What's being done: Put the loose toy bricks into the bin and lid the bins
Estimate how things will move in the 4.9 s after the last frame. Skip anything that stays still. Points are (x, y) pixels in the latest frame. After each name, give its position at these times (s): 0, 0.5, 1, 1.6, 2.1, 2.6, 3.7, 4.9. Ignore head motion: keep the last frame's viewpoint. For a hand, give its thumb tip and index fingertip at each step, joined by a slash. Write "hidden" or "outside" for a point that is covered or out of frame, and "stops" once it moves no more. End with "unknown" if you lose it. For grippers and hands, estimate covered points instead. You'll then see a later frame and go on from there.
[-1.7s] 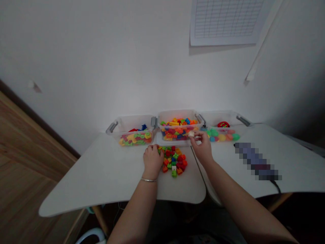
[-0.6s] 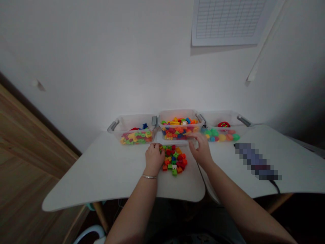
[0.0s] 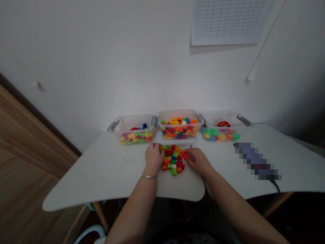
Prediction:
bright orange brick: (185, 156) (185, 154) (184, 152) (183, 152) (183, 152) (183, 152) (186, 149) (194, 121)
red brick: hidden (191, 155) (192, 153) (191, 122) hidden hidden hidden hidden
right hand: (187, 158)/(184, 153) (187, 157)/(186, 152) (188, 153)/(188, 152) (185, 121)/(186, 121) (171, 125)/(176, 126) (176, 120)/(177, 121) (187, 151)/(186, 148) (192, 123)/(191, 120)

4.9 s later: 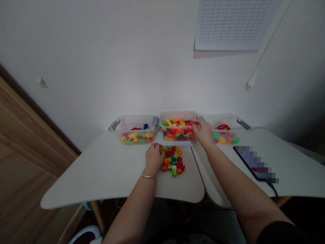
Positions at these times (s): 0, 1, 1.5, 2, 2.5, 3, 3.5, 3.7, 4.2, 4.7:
yellow brick: (178, 150) (181, 149) (187, 145) (197, 120) (198, 121) stops
red brick: hidden hidden (180, 159) (180, 159) (180, 159) (180, 159) (181, 156) (185, 154) stops
right hand: (194, 125)/(193, 122) (187, 155)/(179, 154) (191, 151)/(187, 144) (201, 126)/(199, 124) (196, 126)/(193, 120) (189, 135)/(189, 124) (180, 158)/(177, 153) (183, 154)/(180, 150) (185, 155)/(183, 151) (187, 154)/(181, 152)

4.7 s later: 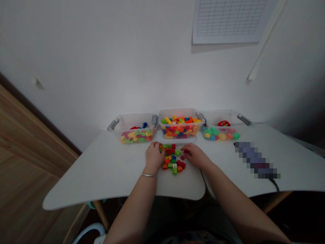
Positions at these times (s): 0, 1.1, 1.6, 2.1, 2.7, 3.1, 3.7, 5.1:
red brick: (186, 152) (186, 142) (191, 117) hidden hidden hidden hidden hidden
lime green brick: (178, 152) (178, 152) (178, 152) (178, 152) (178, 152) (183, 150) (192, 130) (183, 119)
right hand: (186, 152)/(181, 150) (188, 144)/(184, 141) (189, 118)/(188, 115) (189, 131)/(186, 129) (178, 155)/(176, 149) (182, 152)/(181, 148) (191, 132)/(194, 127) (186, 157)/(183, 150)

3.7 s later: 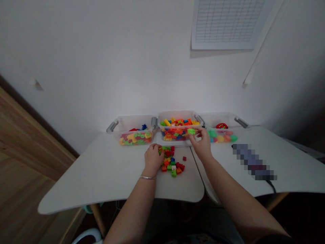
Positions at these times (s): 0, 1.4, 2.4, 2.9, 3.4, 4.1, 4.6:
small dark red brick: (184, 159) (185, 158) (195, 137) (190, 116) hidden hidden hidden
lime green brick: (191, 131) (182, 122) stops
red brick: hidden hidden hidden (177, 164) (177, 164) (178, 163) (183, 152)
right hand: (190, 134)/(193, 129) (185, 159)/(182, 152) (191, 138)/(191, 135) (189, 118)/(189, 116) (187, 131)/(185, 129) (177, 157)/(172, 154) (184, 154)/(180, 149)

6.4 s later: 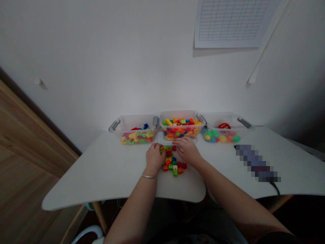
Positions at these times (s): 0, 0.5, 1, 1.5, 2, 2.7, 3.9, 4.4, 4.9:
red square brick: (174, 148) (175, 147) (181, 150) (180, 154) (176, 156) (199, 123) hidden hidden hidden
red brick: hidden hidden (184, 168) (184, 168) (184, 168) (184, 168) (183, 168) (189, 159) (190, 158)
small orange brick: (180, 170) (180, 170) (180, 170) (180, 170) (180, 170) (180, 170) hidden (185, 157) (185, 157)
right hand: (178, 147)/(172, 144) (179, 152)/(173, 149) (183, 153)/(181, 152) (184, 154)/(179, 148) (177, 159)/(173, 153) (197, 126)/(198, 122) (178, 171)/(173, 164) (183, 160)/(183, 149) (190, 160)/(188, 157)

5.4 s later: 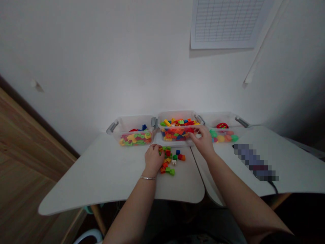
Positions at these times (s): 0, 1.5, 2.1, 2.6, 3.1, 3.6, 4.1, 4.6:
small orange brick: (183, 158) (184, 156) (190, 146) (193, 121) hidden hidden hidden hidden
small red brick: (180, 157) (180, 157) (180, 157) (180, 157) (180, 157) (180, 156) (184, 152) (190, 127)
right hand: (189, 132)/(190, 129) (183, 158)/(182, 154) (188, 147)/(190, 146) (187, 120)/(188, 119) (186, 130)/(185, 127) (181, 158)/(178, 155) (183, 155)/(181, 151) (187, 130)/(188, 125)

